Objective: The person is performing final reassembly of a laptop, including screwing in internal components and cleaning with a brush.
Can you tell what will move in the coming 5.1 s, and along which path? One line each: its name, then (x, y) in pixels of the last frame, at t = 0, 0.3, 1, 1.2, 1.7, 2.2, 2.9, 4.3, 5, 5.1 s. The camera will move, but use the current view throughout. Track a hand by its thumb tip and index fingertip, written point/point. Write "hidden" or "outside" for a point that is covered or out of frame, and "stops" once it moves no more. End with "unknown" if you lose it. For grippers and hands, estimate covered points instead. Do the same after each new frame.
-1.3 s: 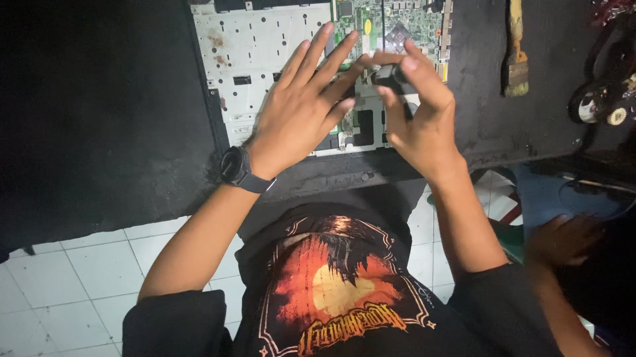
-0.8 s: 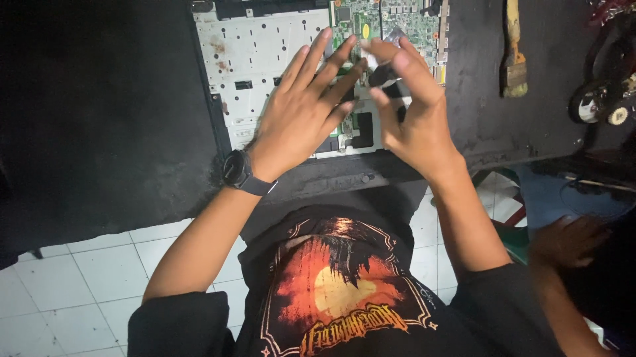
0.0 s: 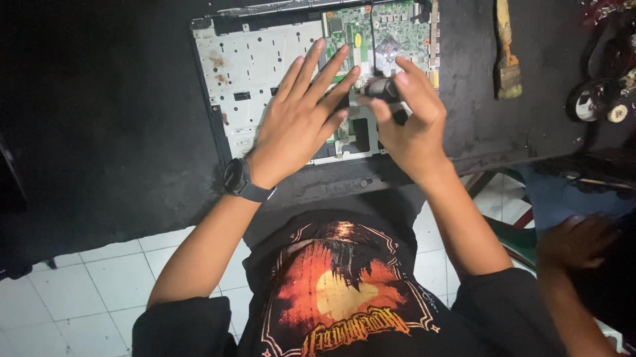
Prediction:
black and silver screwdriver: (381, 88) (366, 89) (371, 87) (372, 86) (375, 85) (378, 80) (469, 29) stops
right hand: (370, 95)/(393, 77) (367, 98)/(374, 88) (352, 88)/(357, 83) (365, 79)/(351, 76) (370, 97)/(383, 73) (372, 94)/(397, 59) (469, 28)/outside outside outside outside

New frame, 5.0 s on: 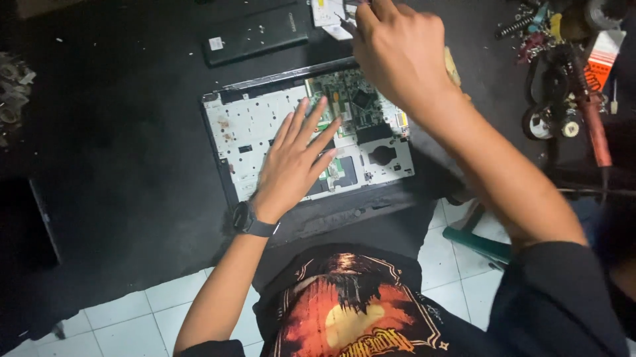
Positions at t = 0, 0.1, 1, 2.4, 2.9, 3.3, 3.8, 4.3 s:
wooden-handled paintbrush: (453, 75) (453, 75) (461, 77) (422, 142) (432, 152) (425, 138) (393, 153) (431, 151)
small square metal heatsink: (353, 27) (373, 59) (344, 158) (348, 160) (346, 157) (352, 178) (356, 178) (352, 174)
left hand: (337, 152)/(342, 115) (338, 152)/(340, 114) (348, 171)/(340, 155) (349, 178)/(336, 173) (347, 175)/(332, 173) (342, 179)/(342, 182) (341, 185)/(341, 173) (352, 191)/(346, 193)
right hand: (368, 28)/(372, 33) (364, 51)/(380, 55) (450, 87)/(486, 85) (399, 141)/(409, 129) (398, 165)/(405, 154) (413, 148)/(404, 148) (366, 176)/(367, 179) (402, 158)/(392, 152)

